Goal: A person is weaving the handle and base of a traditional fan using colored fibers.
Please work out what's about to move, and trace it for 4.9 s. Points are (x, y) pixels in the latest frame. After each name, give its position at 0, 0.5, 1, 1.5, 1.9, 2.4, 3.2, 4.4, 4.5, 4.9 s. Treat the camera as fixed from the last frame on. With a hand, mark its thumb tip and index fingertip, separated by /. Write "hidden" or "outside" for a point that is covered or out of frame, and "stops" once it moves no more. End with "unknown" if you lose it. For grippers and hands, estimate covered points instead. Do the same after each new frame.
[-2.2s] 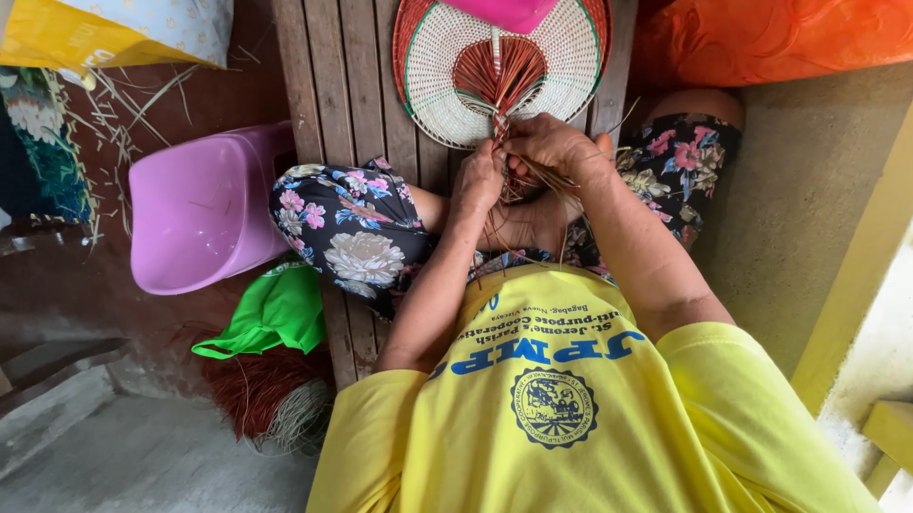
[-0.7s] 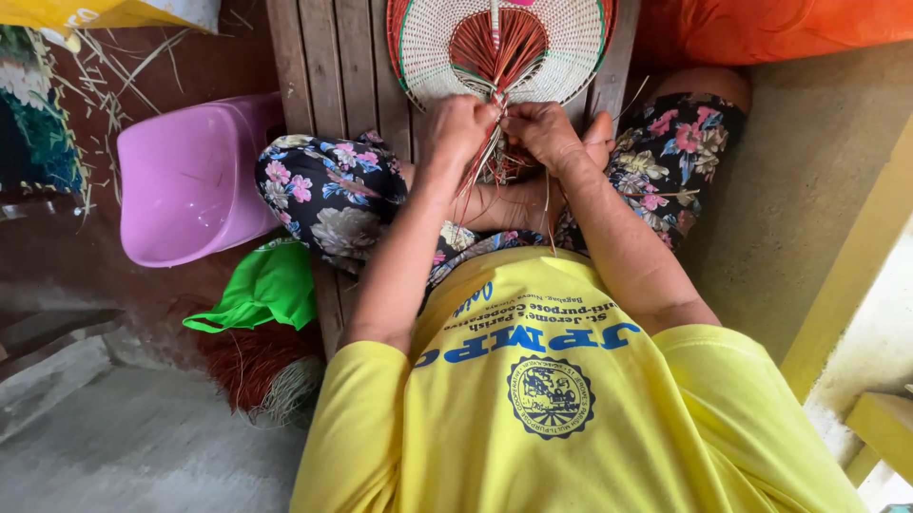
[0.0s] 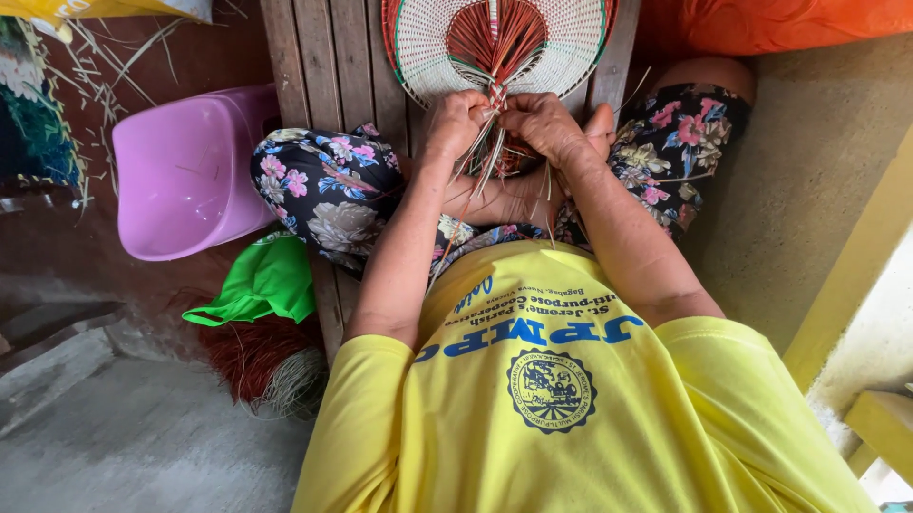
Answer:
left hand: (481, 109)/(489, 107) (486, 112)/(489, 109) (489, 125)/(495, 131) (506, 140)/(515, 152) (469, 124)/(475, 138) (496, 115)/(492, 126) (490, 125)/(490, 125) (496, 126)/(498, 124) (494, 126)/(499, 128) (503, 117)/(500, 116)

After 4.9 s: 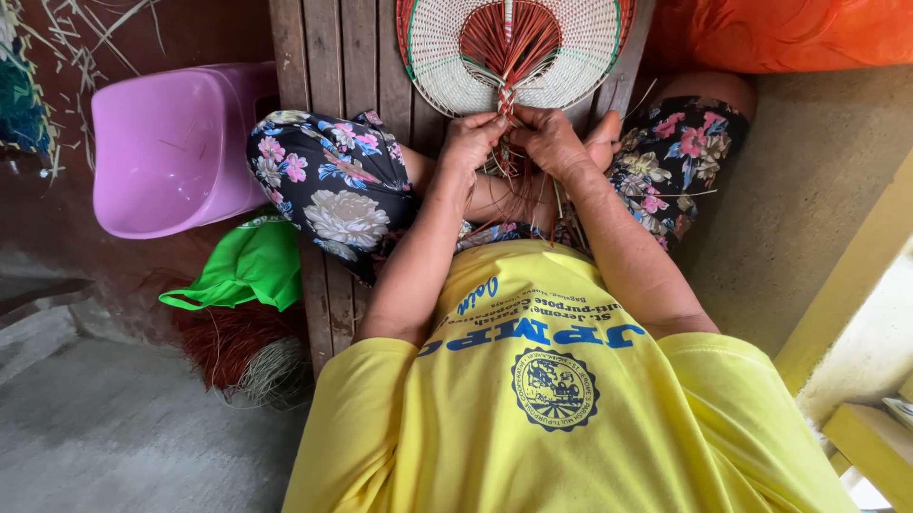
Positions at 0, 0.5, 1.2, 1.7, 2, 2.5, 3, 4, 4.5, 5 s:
left hand: (508, 115)/(505, 114) (518, 121)/(513, 115) (514, 124)/(516, 117) (511, 124)/(515, 113) (515, 123)/(520, 117) (517, 117)/(516, 127) (512, 111)/(515, 118) (515, 117)/(519, 120) (518, 111)/(523, 124) (515, 123)/(518, 132)
right hand: (502, 134)/(493, 111) (568, 186)/(572, 174) (521, 133)/(528, 125) (505, 142)/(518, 140) (516, 117)/(514, 124) (508, 40)/(498, 70) (520, 129)/(521, 122) (530, 119)/(522, 110) (507, 172)/(508, 168) (543, 135)/(539, 129)

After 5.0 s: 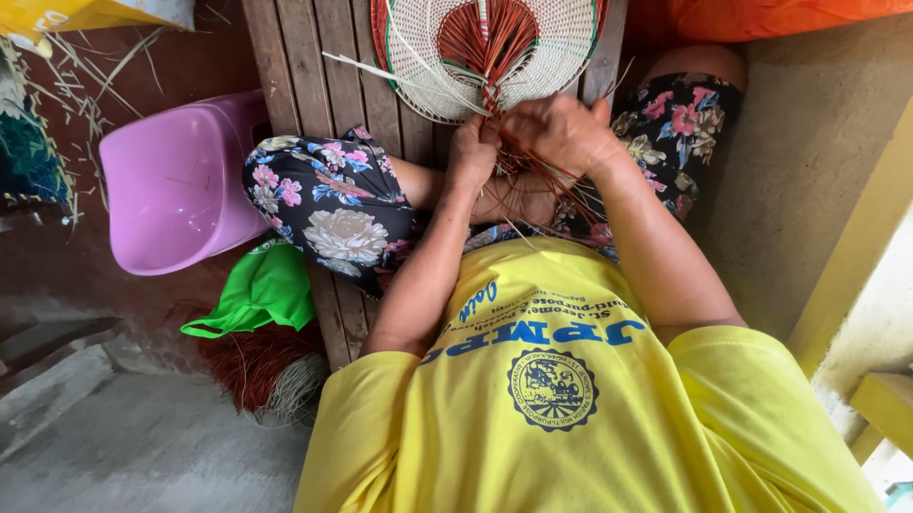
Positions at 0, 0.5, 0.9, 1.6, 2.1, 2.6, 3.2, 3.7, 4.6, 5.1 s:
left hand: (494, 120)/(499, 130) (496, 123)/(501, 120) (493, 122)/(500, 124) (499, 115)/(503, 117) (499, 119)/(500, 125) (494, 114)/(498, 122) (488, 128)/(484, 132) (485, 117)/(477, 120) (503, 125)/(484, 132) (505, 127)/(486, 133)
right hand: (520, 129)/(516, 124) (474, 114)/(480, 123) (512, 167)/(506, 162) (502, 128)/(497, 121) (511, 122)/(504, 123) (510, 137)/(516, 129) (496, 131)/(508, 133) (498, 136)/(514, 136) (493, 86)/(487, 75) (508, 114)/(496, 112)

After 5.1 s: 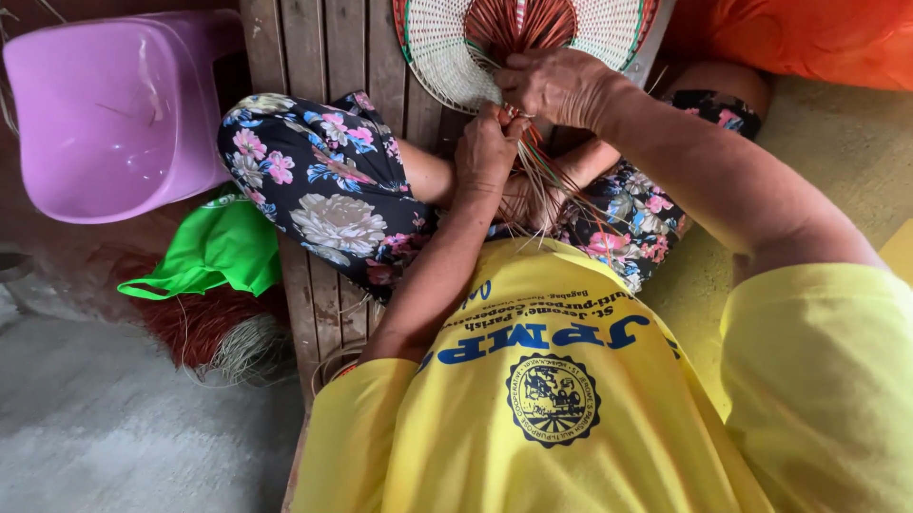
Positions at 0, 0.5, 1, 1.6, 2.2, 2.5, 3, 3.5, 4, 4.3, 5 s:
left hand: (526, 123)/(504, 125) (527, 124)/(502, 128) (524, 126)/(502, 120) (525, 124)/(501, 122) (499, 134)/(498, 116) (520, 127)/(500, 119) (525, 123)/(502, 118) (527, 120)/(503, 114) (520, 120)/(501, 117) stops
right hand: (533, 110)/(519, 104) (520, 115)/(519, 110) (519, 60)/(522, 72) outside (500, 108)/(508, 59) (517, 134)/(507, 68) (551, 58)/(557, 79) (512, 91)/(524, 82) (500, 94)/(521, 81) (494, 103)/(520, 102) (607, 145)/(518, 111)

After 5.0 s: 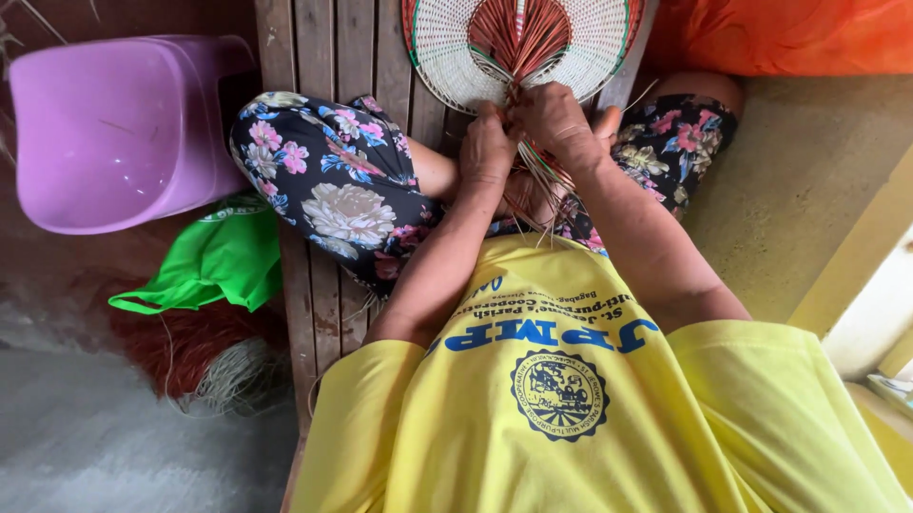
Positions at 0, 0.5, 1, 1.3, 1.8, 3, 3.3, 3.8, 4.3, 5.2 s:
woven red and white fan: (519, 23) (526, 22) (547, 12) (542, 15) outside outside outside outside (683, 15) (627, 73)
left hand: (520, 124)/(497, 119) (472, 103)/(456, 104) (555, 102)/(510, 113) (549, 105)/(509, 116) (491, 61)/(474, 60) (558, 25)/(549, 51) (532, 27)/(530, 57) outside/(473, 1) (504, 80)/(475, 98) unknown
right hand: (604, 143)/(520, 115) (517, 117)/(520, 121) (529, 112)/(534, 112) (517, 118)/(527, 115) (487, 76)/(485, 72) (633, 29)/outside outside outside (502, 37)/outside outside

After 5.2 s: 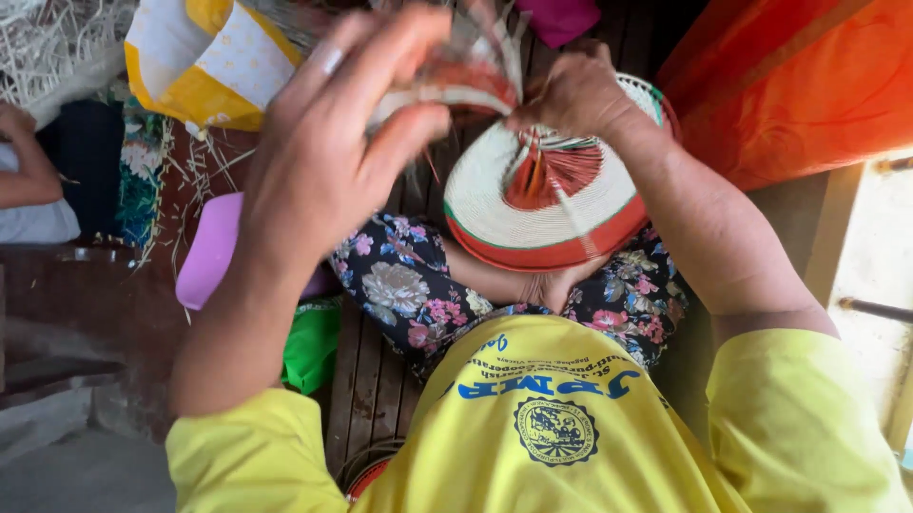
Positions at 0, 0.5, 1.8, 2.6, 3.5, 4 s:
woven red and white fan: (559, 178) (540, 232) (533, 247) (536, 246) stops
single red fiber strand: hidden hidden hidden hidden (534, 114) (601, 104)
left hand: (449, 120)/(451, 43) (502, 184)/(489, 177) (484, 196)/(485, 195) (493, 198)/(492, 191) (500, 191)/(483, 216) (495, 189)/(481, 211)
right hand: (501, 130)/(519, 120) (499, 171)/(519, 167) (533, 158)/(527, 152) (508, 182)/(502, 180) (523, 140)/(525, 134) (620, 76)/(613, 87)

